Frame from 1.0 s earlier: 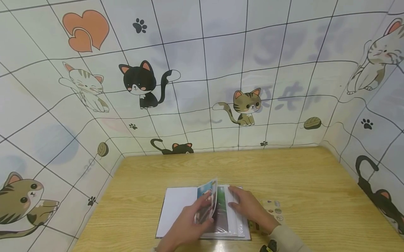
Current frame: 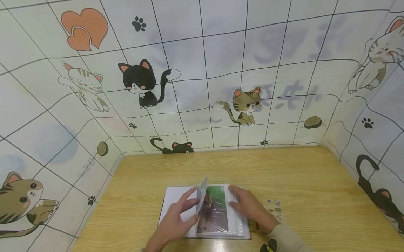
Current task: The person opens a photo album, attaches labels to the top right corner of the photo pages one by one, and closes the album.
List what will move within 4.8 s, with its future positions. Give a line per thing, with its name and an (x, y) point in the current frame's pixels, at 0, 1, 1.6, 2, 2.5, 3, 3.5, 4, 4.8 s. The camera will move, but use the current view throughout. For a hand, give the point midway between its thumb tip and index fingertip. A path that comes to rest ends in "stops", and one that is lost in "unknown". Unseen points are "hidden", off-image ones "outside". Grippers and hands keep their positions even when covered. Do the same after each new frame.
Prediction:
left hand: (200, 202) (179, 199) (172, 197) (169, 197) (168, 198) stops

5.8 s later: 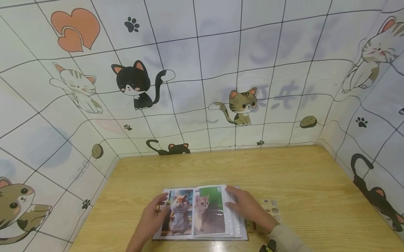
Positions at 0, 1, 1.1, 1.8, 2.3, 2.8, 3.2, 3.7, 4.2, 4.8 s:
clear sticker sheet: (269, 213) (269, 213) (269, 213) (269, 213) (269, 213) (269, 213) (269, 213) (269, 213) (269, 213) (253, 233)
left hand: (171, 200) (198, 200) (201, 200) (225, 207) (247, 219) (258, 236) stops
right hand: (229, 196) (247, 199) (249, 199) (259, 202) (260, 204) (262, 205) (262, 205) (262, 205) (262, 204) (261, 197)

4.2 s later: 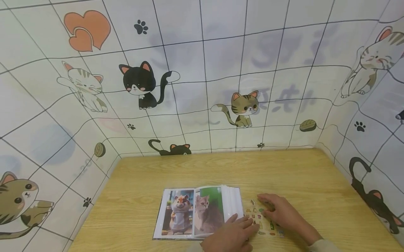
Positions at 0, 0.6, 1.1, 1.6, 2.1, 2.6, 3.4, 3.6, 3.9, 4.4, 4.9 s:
left hand: (259, 239) (260, 238) (253, 209) (251, 196) (251, 195) (251, 196) (250, 197) stops
right hand: (262, 205) (262, 198) (263, 195) (262, 193) (261, 196) (257, 203) (258, 203) (258, 202) (258, 203) (261, 205) (262, 206)

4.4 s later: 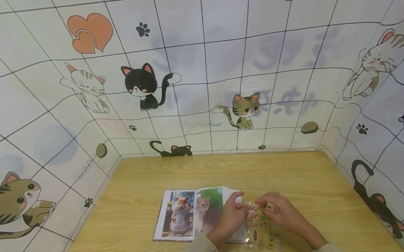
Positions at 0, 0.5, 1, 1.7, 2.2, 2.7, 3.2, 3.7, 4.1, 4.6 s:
clear sticker sheet: (263, 227) (263, 228) (264, 227) (266, 229) (269, 215) stops
small bottle-shaped sticker: (257, 209) (259, 210) (259, 206) (260, 205) (256, 201) (239, 197) (215, 191) (200, 190) (194, 190) (192, 191)
left hand: (249, 200) (248, 200) (250, 198) (255, 201) (249, 204) (228, 209) (212, 212) (211, 213) (213, 218) (213, 218)
right hand: (261, 207) (263, 208) (262, 205) (264, 204) (260, 199) (243, 194) (217, 190) (203, 187) (197, 189) (195, 190)

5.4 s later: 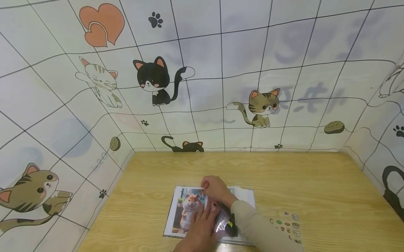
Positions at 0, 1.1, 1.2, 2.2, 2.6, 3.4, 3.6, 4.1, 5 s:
clear sticker sheet: (283, 226) (283, 226) (283, 226) (283, 226) (283, 226) (283, 226) (283, 226) (283, 226) (290, 250)
right hand: (206, 190) (206, 189) (207, 187) (215, 185) (227, 187) (269, 202) (276, 211) (278, 216) (279, 213)

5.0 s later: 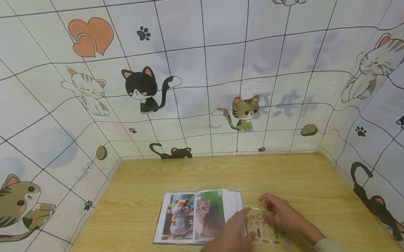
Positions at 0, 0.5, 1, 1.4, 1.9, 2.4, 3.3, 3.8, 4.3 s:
left hand: (256, 221) (249, 203) (253, 204) stops

